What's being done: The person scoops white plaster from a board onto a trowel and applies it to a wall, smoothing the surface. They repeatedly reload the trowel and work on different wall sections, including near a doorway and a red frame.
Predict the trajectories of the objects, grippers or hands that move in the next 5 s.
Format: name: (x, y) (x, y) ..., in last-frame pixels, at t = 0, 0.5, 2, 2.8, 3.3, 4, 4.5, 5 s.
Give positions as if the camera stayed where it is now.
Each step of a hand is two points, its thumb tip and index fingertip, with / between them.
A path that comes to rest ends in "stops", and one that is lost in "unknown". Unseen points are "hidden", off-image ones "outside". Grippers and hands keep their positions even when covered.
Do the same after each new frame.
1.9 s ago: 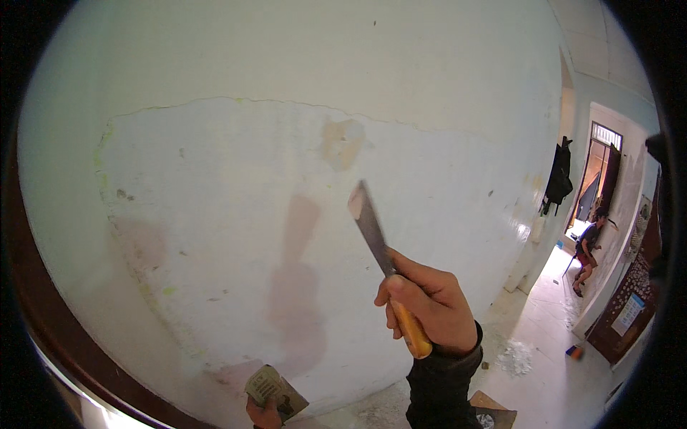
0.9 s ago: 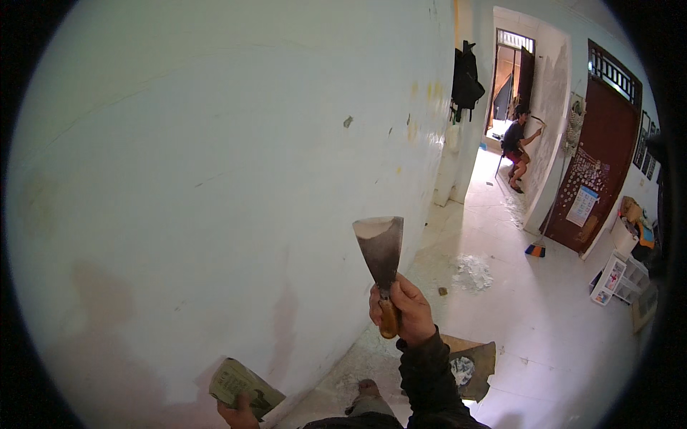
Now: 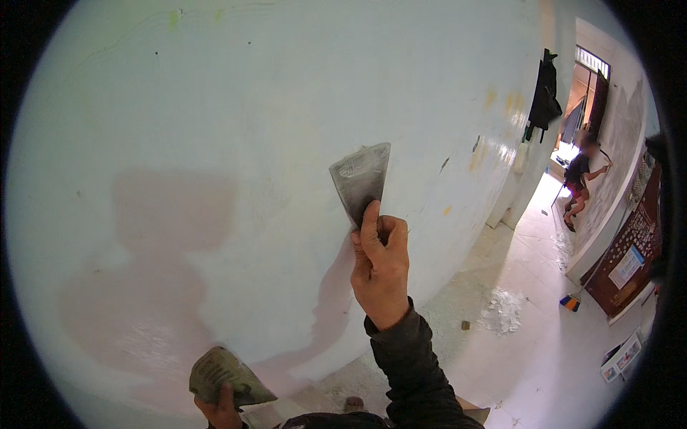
putty knife with yellow handle: (363, 198) (390, 244) (373, 249) (396, 365) (351, 407) (337, 407) (367, 420) (366, 415)
folded green sandpaper sheet: (229, 380) (256, 375) (225, 388) (261, 372) (273, 369) (261, 389) (284, 389) (301, 399)
left hand: (226, 385)/(208, 370) (255, 383)/(238, 363) (221, 390)/(206, 374) (260, 380)/(255, 361) (271, 379)/(269, 363) (264, 396)/(262, 377) (285, 396)/(282, 379) (303, 405)/(300, 388)
right hand: (357, 245)/(366, 205) (385, 295)/(401, 252) (361, 255)/(354, 265) (417, 376)/(384, 362) (355, 426)/(356, 407) (349, 427)/(348, 412) outside/(364, 422) outside/(370, 412)

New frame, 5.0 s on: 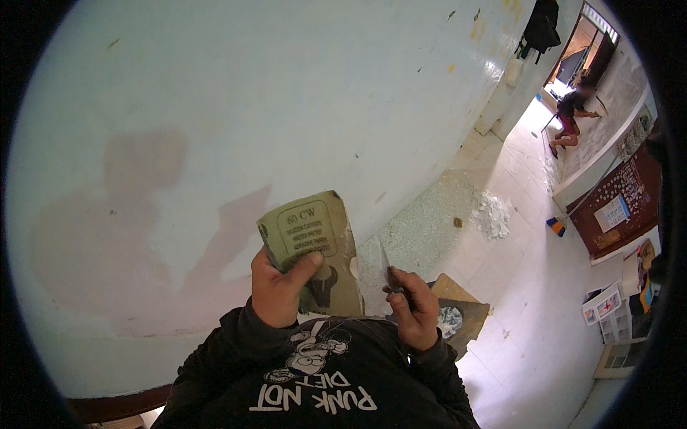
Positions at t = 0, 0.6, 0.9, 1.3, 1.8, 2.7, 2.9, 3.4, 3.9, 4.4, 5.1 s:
putty knife with yellow handle: (389, 273) (371, 271) (403, 272) (393, 276) (369, 277) (379, 306) (397, 316) (423, 389) (452, 352) (453, 343) (457, 340)
folded green sandpaper sheet: (315, 251) (312, 259) (311, 249) (320, 252) (319, 257) (323, 260) (319, 270) (309, 319) (380, 348) (400, 323) (398, 322)
left hand: (319, 258)/(313, 238) (320, 264)/(320, 243) (317, 255)/(314, 237) (323, 257)/(321, 237) (327, 262)/(325, 241) (331, 265)/(330, 244) (324, 276)/(322, 255) (312, 323)/(311, 306) (382, 349)/(377, 341) (402, 323)/(400, 320) (399, 321)/(395, 318)
right hand: (392, 294)/(393, 271) (383, 293)/(383, 273) (413, 287)/(397, 276) (395, 304)/(388, 282) (376, 302)/(377, 279) (392, 330)/(392, 309) (401, 339)/(401, 322) (426, 387)/(420, 387) (457, 359)/(454, 360) (461, 346)/(459, 349) (466, 341)/(465, 344)

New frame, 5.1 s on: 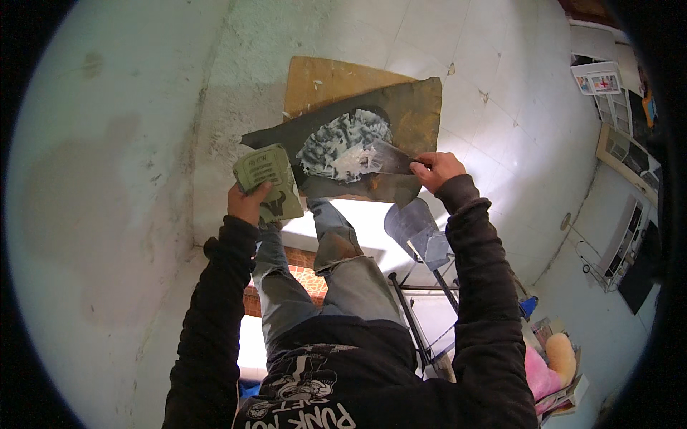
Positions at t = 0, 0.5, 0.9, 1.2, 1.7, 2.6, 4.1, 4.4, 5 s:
putty knife with yellow handle: (397, 162) (403, 228) outside outside outside outside outside hidden hidden
folded green sandpaper sheet: (269, 182) (239, 233) hidden hidden hidden hidden hidden hidden hidden
left hand: (268, 183)/(264, 177) (243, 248)/(240, 224) outside/(103, 428) unknown
right hand: (415, 165)/(418, 164) (425, 252)/(416, 240) outside outside outside outside outside outside unknown

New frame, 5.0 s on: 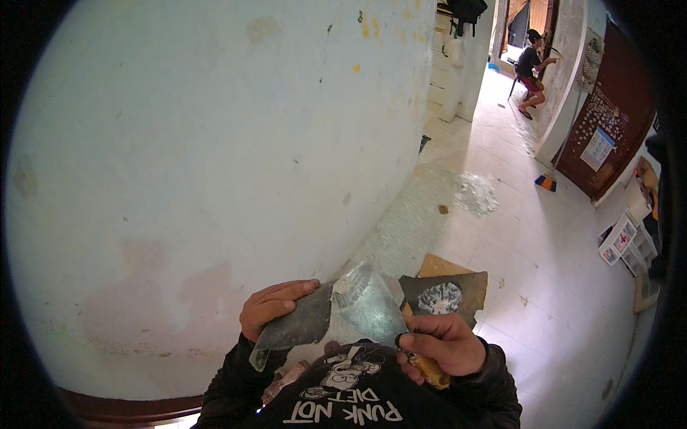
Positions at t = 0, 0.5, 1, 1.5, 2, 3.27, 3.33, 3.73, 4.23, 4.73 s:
putty knife with yellow handle: (386, 322) (436, 270) (406, 205) (382, 160) (381, 144) hidden hidden (344, 177) (307, 173) (300, 170)
folded green sandpaper sheet: (294, 323) (302, 273) (258, 274) (230, 234) (226, 219) (239, 240) (234, 246) (177, 279) (47, 283) (64, 286)
left hand: (299, 323)/(293, 301) (306, 276)/(292, 264) (257, 275)/(242, 267) (225, 231)/(220, 223) (221, 208)/(221, 206) (229, 237)/(227, 232) (222, 247)/(220, 242) (171, 282)/(167, 279) (46, 290)/(45, 296) (61, 293)/(59, 295)
right hand: (409, 336)/(396, 352) (444, 277)/(433, 283) (419, 204)/(401, 204) (395, 162)/(383, 162) (391, 149)/(377, 151) (411, 182)/(400, 195) (407, 188)/(395, 200) (378, 210)/(369, 224) (344, 205)/(339, 221) (341, 202)/(334, 219)

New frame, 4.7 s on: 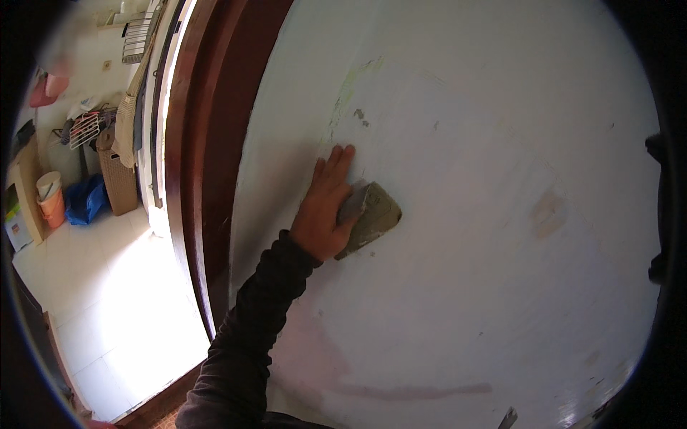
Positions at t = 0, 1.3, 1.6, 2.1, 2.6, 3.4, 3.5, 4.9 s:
putty knife with yellow handle: (509, 418) outside (510, 426) (511, 418) (373, 402) (278, 375) (278, 374) (290, 319)
folded green sandpaper sheet: (370, 217) (310, 325) (307, 342) (300, 330) (256, 401) outside outside outside
left hand: (356, 206)/(348, 197) (300, 320)/(279, 301) (300, 336)/(279, 321) (291, 325)/(273, 309) (251, 399)/(245, 389) outside outside outside
right hand: outside outside outside outside (388, 413)/(370, 414) (287, 376)/(276, 384) (286, 375)/(275, 382) (302, 335)/(290, 321)

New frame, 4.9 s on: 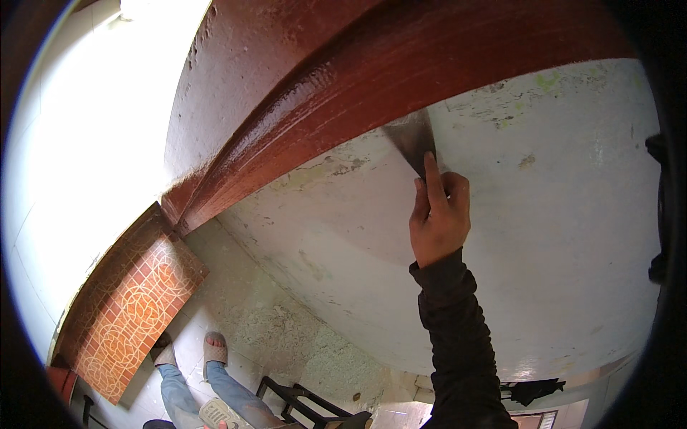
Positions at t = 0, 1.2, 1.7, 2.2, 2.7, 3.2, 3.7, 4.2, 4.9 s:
putty knife with yellow handle: (419, 150) (416, 138) (404, 151) (410, 153) (409, 143) (411, 177) (408, 184) (417, 172) (303, 328)
left hand: (224, 422)/(216, 414) (220, 423)/(212, 414) (220, 423)/(212, 414) (221, 422)/(212, 414) (221, 421)/(214, 414) (220, 423)/(213, 414) (220, 423)/(214, 416) (221, 422)/(215, 416) (212, 421)/(201, 410)
right hand: (423, 189)/(429, 156) (422, 186)/(425, 152) (412, 201)/(413, 169) (418, 201)/(417, 171) (408, 187)/(414, 151) (412, 223)/(417, 194) (408, 227)/(414, 201) (422, 221)/(427, 187) (313, 356)/(308, 337)

